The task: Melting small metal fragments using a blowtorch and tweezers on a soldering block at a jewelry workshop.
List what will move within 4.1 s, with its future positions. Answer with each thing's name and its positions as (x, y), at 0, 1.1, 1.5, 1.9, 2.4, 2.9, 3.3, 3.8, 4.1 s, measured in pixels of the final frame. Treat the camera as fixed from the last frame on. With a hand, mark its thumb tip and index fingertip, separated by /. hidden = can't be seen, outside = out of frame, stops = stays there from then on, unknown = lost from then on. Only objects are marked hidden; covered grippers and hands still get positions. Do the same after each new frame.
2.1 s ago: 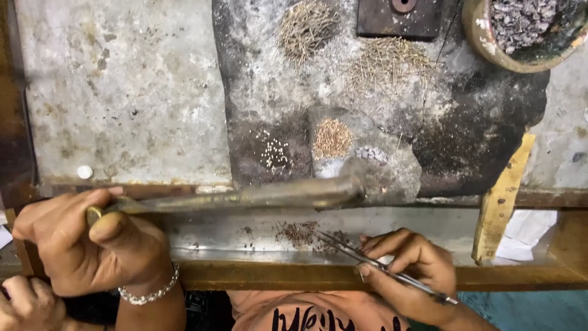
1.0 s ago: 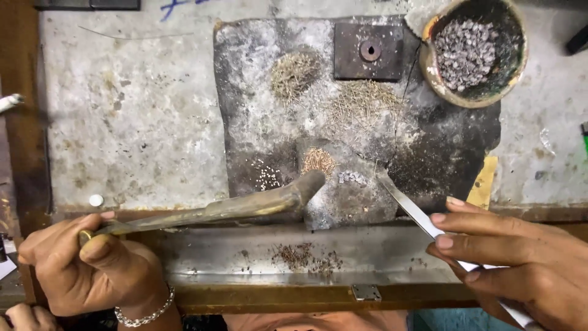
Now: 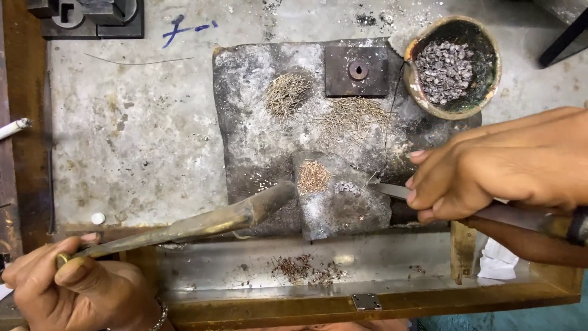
brass blowtorch: (184, 228) (227, 244) (239, 244) (245, 250) (248, 251) stops
steel tweezers: (482, 210) (444, 245) (444, 248) (438, 249) stops
left hand: (64, 269)/(70, 251) (124, 257)/(121, 244) (133, 257)/(133, 237) (140, 257)/(139, 241) (142, 257)/(142, 238) (140, 258)/(139, 242) (141, 257)/(141, 238) stops
right hand: (500, 201)/(429, 192) (442, 249)/(464, 256) (443, 250)/(465, 259) (440, 251)/(460, 258) (444, 253)/(462, 256) (435, 254)/(455, 260) stops

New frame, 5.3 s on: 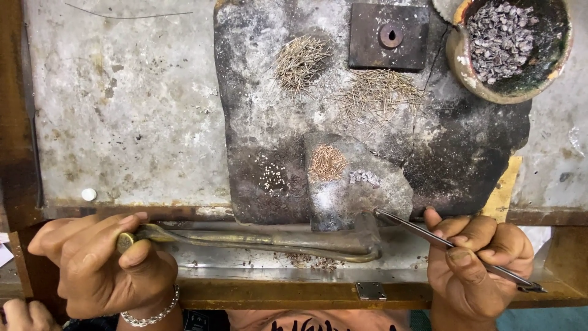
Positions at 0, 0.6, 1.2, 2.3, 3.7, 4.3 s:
brass blowtorch: (252, 239) (220, 227) (212, 208) (213, 210) (266, 224) (271, 229)
steel tweezers: (459, 250) (463, 251) (428, 308) (511, 160) (492, 231) (474, 241)
left hand: (133, 248)/(135, 224) (97, 251)/(95, 233) (81, 245)/(82, 224) (87, 240)/(91, 219) (153, 235)/(156, 217) (159, 239)/(159, 217)
right hand: (462, 256)/(484, 262) (465, 256)/(488, 261) (398, 314)/(432, 303) (491, 153)/(554, 147) (482, 233)/(525, 233) (475, 242)/(506, 252)

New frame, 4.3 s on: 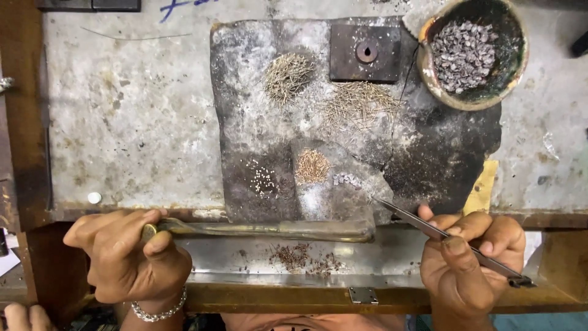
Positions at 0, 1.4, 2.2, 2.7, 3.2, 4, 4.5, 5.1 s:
brass blowtorch: (260, 230) (256, 233) (258, 233) (256, 233) (229, 226) (178, 177) (179, 193) (193, 200)
steel tweezers: (453, 241) (452, 240) (451, 240) (452, 240) (451, 239) (367, 292) (353, 285) (425, 284)
left hand: (155, 237)/(155, 218) (150, 240)/(148, 225) (152, 240)/(149, 222) (146, 240)/(146, 223) (117, 241)/(117, 223) (42, 243)/(63, 224) (50, 247)/(66, 222) (68, 244)/(78, 221)
right hand: (454, 242)/(482, 250) (452, 244)/(480, 246) (451, 243)/(481, 246) (451, 242)/(480, 245) (451, 243)/(479, 244) (335, 283)/(354, 283) (334, 285)/(348, 286) (406, 294)/(446, 308)

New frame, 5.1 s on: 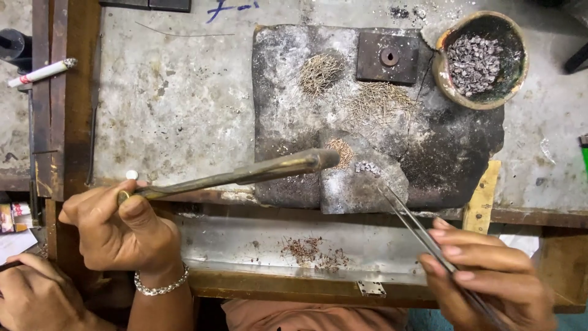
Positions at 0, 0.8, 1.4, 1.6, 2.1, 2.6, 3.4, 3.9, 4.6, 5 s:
brass blowtorch: (231, 177) (233, 185) (241, 187) (241, 187) (245, 186) (253, 192) (262, 198) (258, 198) (249, 194) (249, 195)
steel tweezers: (441, 257) (407, 247) (410, 247) (412, 251) (416, 252) (407, 248) (416, 250) (417, 245) (414, 243) (421, 250)
left hand: (131, 200)/(131, 187) (135, 201)/(130, 188) (147, 199)/(140, 188) (148, 197)/(142, 187) (151, 197)/(148, 188) (159, 198)/(155, 189) (171, 200)/(169, 188) (164, 199)/(164, 188) (157, 201)/(151, 188) (155, 199)/(152, 188)
right hand: (422, 268)/(461, 276) (397, 285)/(416, 266) (399, 282)/(424, 273) (425, 290)/(428, 268) (423, 304)/(430, 280) (434, 293)/(422, 262) (411, 265)/(436, 270) (415, 260)/(444, 267) (409, 256)/(436, 261) (421, 259)/(438, 260)

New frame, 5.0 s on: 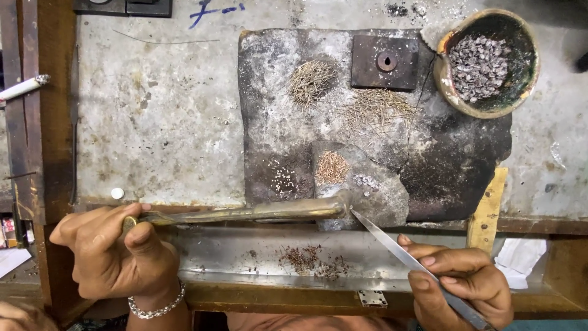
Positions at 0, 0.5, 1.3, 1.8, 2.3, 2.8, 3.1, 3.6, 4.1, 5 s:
brass blowtorch: (239, 214) (248, 223) (247, 221) (248, 215) (257, 220) (260, 218) (252, 218) (258, 218) (267, 217) (232, 207)
steel tweezers: (422, 270) (415, 274) (419, 269) (420, 261) (411, 275) (407, 278) (422, 264) (414, 271) (417, 277) (439, 271)
left hand: (135, 227)/(134, 212) (145, 225)/(146, 213) (143, 224)/(146, 212) (147, 227)/(145, 213) (160, 226)/(157, 211) (164, 221)/(162, 212) (154, 228)/(148, 211) (155, 223)/(155, 212) (171, 223)/(167, 216) (122, 228)/(122, 214)
right hand: (422, 279)/(441, 284) (406, 290)/(439, 294) (414, 289)/(450, 295) (411, 275)/(449, 286) (405, 286)/(434, 299) (396, 287)/(433, 304) (412, 282)/(452, 294) (408, 286)/(443, 303) (407, 283)/(443, 299) (432, 291)/(475, 302)

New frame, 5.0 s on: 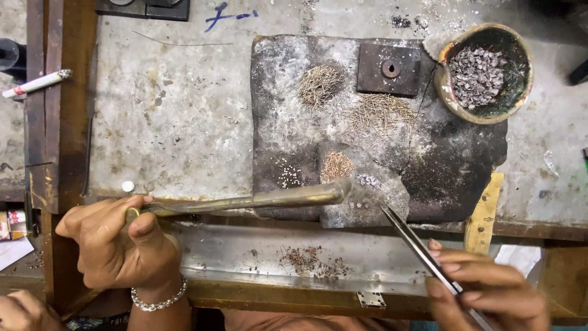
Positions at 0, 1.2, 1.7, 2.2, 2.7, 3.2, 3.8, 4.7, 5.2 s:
brass blowtorch: (241, 201) (233, 202) (246, 218) (248, 216) (249, 215) (253, 216) (261, 220) (256, 220) (255, 207)
steel tweezers: (437, 268) (447, 222) (441, 250) (442, 245) (447, 248) (444, 246) (436, 251) (434, 254) (428, 251)
left hand: (137, 216)/(136, 204) (131, 218)/(127, 205) (145, 225)/(141, 211) (144, 224)/(145, 212) (153, 225)/(149, 211) (158, 224)/(155, 211) (168, 223)/(161, 214) (160, 225)/(160, 213) (168, 220)/(169, 211)
right hand: (430, 288)/(472, 298) (438, 228)/(484, 219) (439, 262)/(472, 267) (438, 253)/(473, 262) (443, 257)/(476, 263) (439, 254)/(473, 262) (433, 262)/(464, 264) stops

